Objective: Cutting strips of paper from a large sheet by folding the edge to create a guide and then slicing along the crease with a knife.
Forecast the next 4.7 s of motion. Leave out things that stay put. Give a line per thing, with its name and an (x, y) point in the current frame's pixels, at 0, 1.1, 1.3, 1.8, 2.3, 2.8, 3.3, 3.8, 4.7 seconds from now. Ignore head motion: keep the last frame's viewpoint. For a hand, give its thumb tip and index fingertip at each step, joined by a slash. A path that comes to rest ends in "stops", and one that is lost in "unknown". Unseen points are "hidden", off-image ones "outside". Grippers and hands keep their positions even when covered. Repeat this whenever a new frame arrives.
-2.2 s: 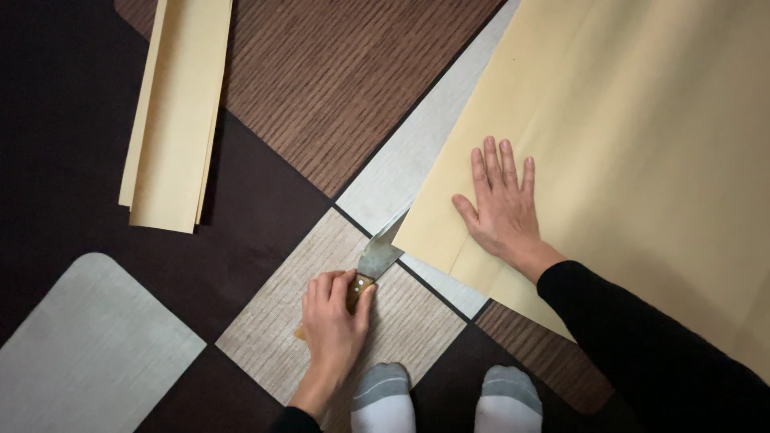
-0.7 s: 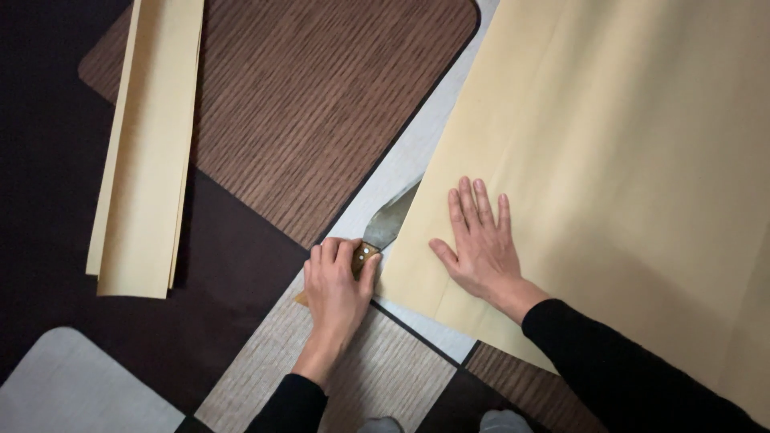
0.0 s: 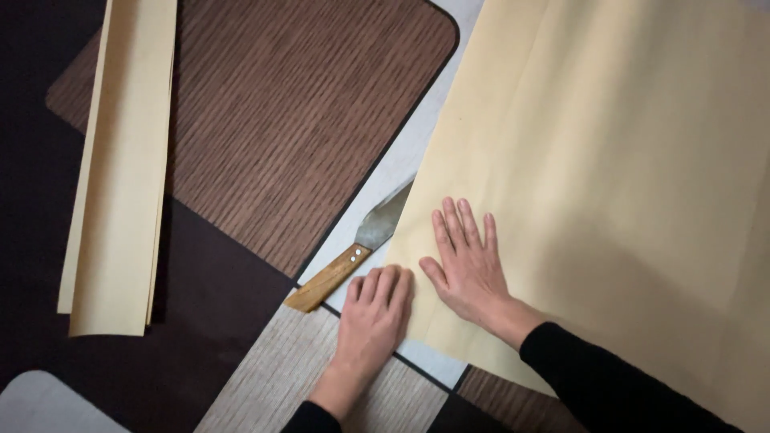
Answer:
knife with wooden handle: (371, 237) (364, 231) (364, 242) (372, 225) (381, 199) (388, 176) (397, 150) (407, 116) (421, 88)
left hand: (409, 294)/(404, 265) (361, 259)/(342, 238) (364, 275)/(344, 255) (371, 255)/(353, 240) (379, 230)/(360, 212) (386, 207)/(368, 191) (392, 182)/(375, 166) (408, 152)/(389, 134) (420, 121)/(402, 106)
right hand: (425, 261)/(439, 211) (462, 97)/(469, 66) (461, 97)/(468, 66) (459, 97)/(470, 65) (462, 100)/(484, 59) (461, 99)/(487, 56) (459, 102)/(488, 55) (454, 101)/(485, 57) (450, 100)/(483, 51)

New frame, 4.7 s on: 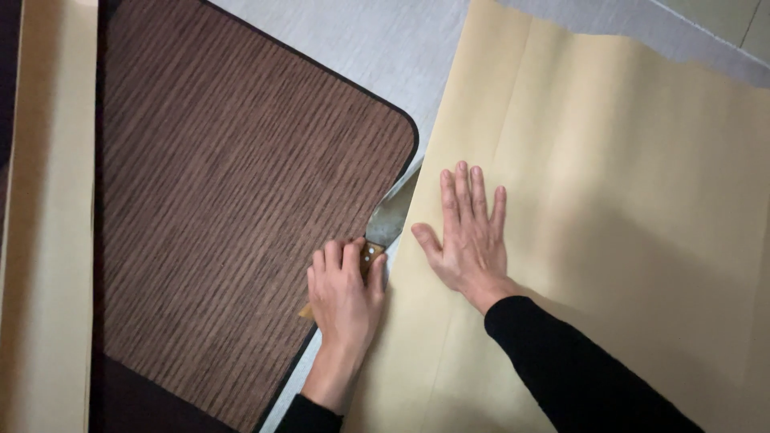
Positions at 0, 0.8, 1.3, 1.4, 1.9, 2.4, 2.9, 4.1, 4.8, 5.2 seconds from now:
knife with wooden handle: (383, 227) (401, 157) (408, 117) (410, 109) (416, 75) (423, 51) (430, 35) (259, 422) outside outside
long yellow paper strip: hidden hidden hidden hidden hidden hidden hidden (439, 309) (439, 309) (452, 292)
left hand: (384, 257)/(363, 242) (401, 196)/(380, 180) (406, 160)/(386, 145) (407, 151)/(385, 138) (414, 120)/(392, 105) (420, 96)/(398, 83) (425, 79)/(406, 66) (288, 431)/(251, 400) outside outside/(351, 410)
right hand: (416, 228)/(446, 174) (412, 224)/(442, 168) (410, 220)/(439, 165) (408, 219)/(439, 164) (405, 218)/(439, 161) (403, 218)/(436, 162) (401, 219)/(434, 164) (427, 246)/(441, 247) (444, 371)/(450, 326) (420, 380)/(430, 332)

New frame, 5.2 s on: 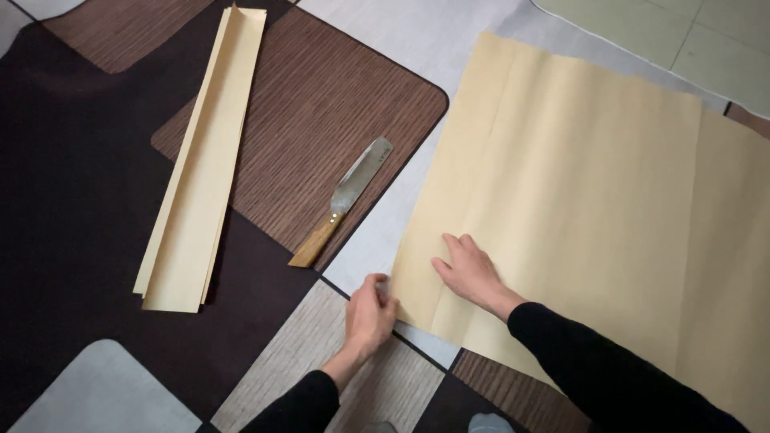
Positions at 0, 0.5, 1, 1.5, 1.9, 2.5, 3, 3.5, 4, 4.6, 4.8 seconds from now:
large yellow paper sheet: (590, 223) (590, 223) (590, 223) (590, 223) (590, 223) (590, 223) (590, 223) (563, 220) (553, 221) (576, 237) (574, 239)
long yellow paper strip: (455, 174) (443, 172) (413, 208) (255, 200) (176, 203) (208, 180) (229, 189) stops
left hand: (396, 306)/(384, 282) (354, 275)/(357, 268) (314, 330)/(328, 323) (206, 372)/(214, 358) (161, 357)/(166, 341) (173, 301)/(159, 296) (380, 285)/(366, 250) (381, 290)/(373, 262) (379, 303)/(376, 270) (423, 315)/(418, 293) (400, 317)/(414, 282)
right hand: (436, 261)/(447, 238) (437, 247)/(451, 235) (443, 206)/(452, 186) (307, 180)/(312, 145) (256, 214)/(277, 187) (297, 243)/(295, 221) (429, 271)/(425, 242) (448, 301)/(450, 262) (433, 294)/(432, 265) (434, 276)/(443, 281) (435, 278)/(446, 284)

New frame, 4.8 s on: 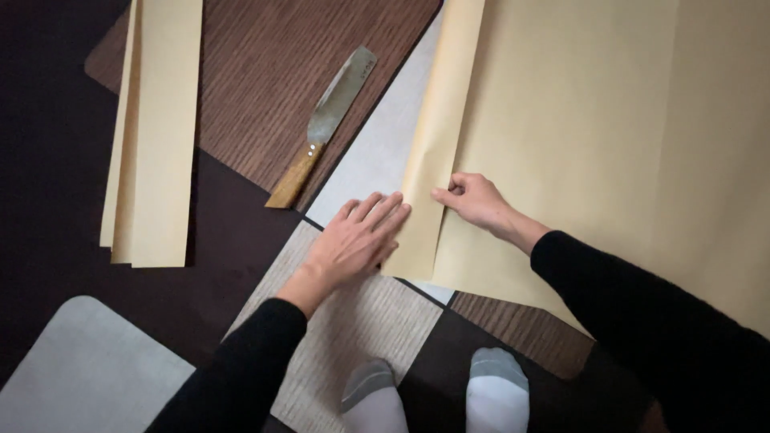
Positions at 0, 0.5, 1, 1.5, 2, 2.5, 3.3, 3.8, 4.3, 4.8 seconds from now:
large yellow paper sheet: (584, 144) (578, 162) (576, 164) (576, 165) (577, 167) (577, 170) (575, 170) (582, 166) (570, 166) (567, 162)
left hand: (394, 241)/(407, 203) (395, 251)/(409, 209) (394, 254)/(409, 212) (395, 254)/(410, 213) (395, 258)/(411, 216) (396, 258)/(411, 216) (397, 259)/(410, 216) (396, 260)/(408, 218) (392, 272)/(399, 235) (391, 271)/(401, 234)
right hand: (432, 197)/(443, 202) (446, 199)/(458, 206) (450, 201)/(462, 206) (455, 200)/(464, 207) (455, 199)/(465, 207) (456, 197)/(466, 204) (455, 197)/(464, 208) (454, 199)/(464, 210) (401, 253)/(387, 227) (401, 250)/(391, 219)

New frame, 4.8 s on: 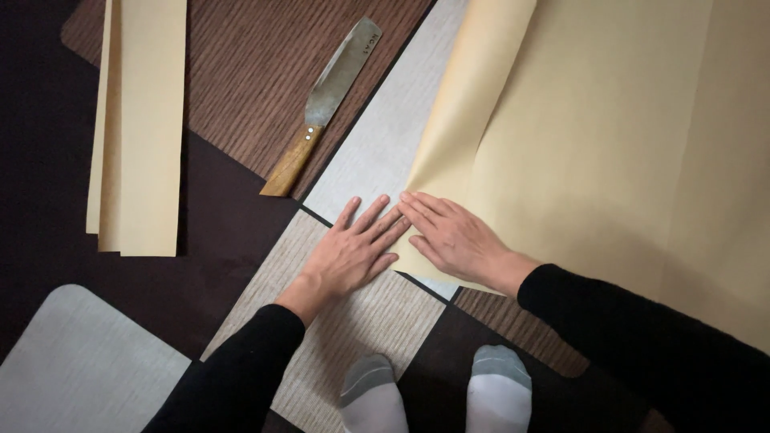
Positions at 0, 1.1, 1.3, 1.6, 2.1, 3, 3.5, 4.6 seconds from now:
large yellow paper sheet: (596, 144) (593, 150) (594, 151) (593, 158) (579, 169) (590, 157) (584, 140) (574, 117)
left hand: (398, 258)/(409, 219) (395, 258)/(408, 218) (391, 262)/(405, 224) (387, 268)/(401, 229) (396, 244)/(412, 211) (401, 242)/(407, 211) (402, 249)/(408, 205) (399, 245)/(406, 200)
right hand: (410, 236)/(400, 203) (422, 186)/(407, 161) (411, 206)/(401, 180) (411, 215)/(397, 188) (417, 205)/(400, 177) (413, 205)/(399, 179) (419, 176)/(405, 151) (420, 124)/(411, 97)

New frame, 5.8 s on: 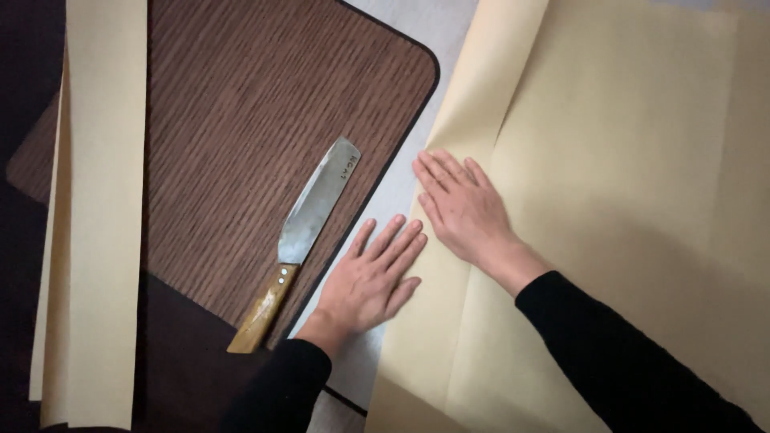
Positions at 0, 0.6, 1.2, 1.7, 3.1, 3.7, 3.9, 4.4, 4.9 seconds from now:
large yellow paper sheet: (590, 216) (594, 207) (594, 205) (599, 200) (601, 201) (592, 210) stops
right hand: (422, 196)/(415, 163) (431, 130)/(437, 94) (411, 129)/(438, 87) (427, 68)/(450, 30) (437, 31)/outside (443, 17)/outside (426, 40)/(449, 8) (401, 183)/(415, 143) (408, 299)/(416, 245)

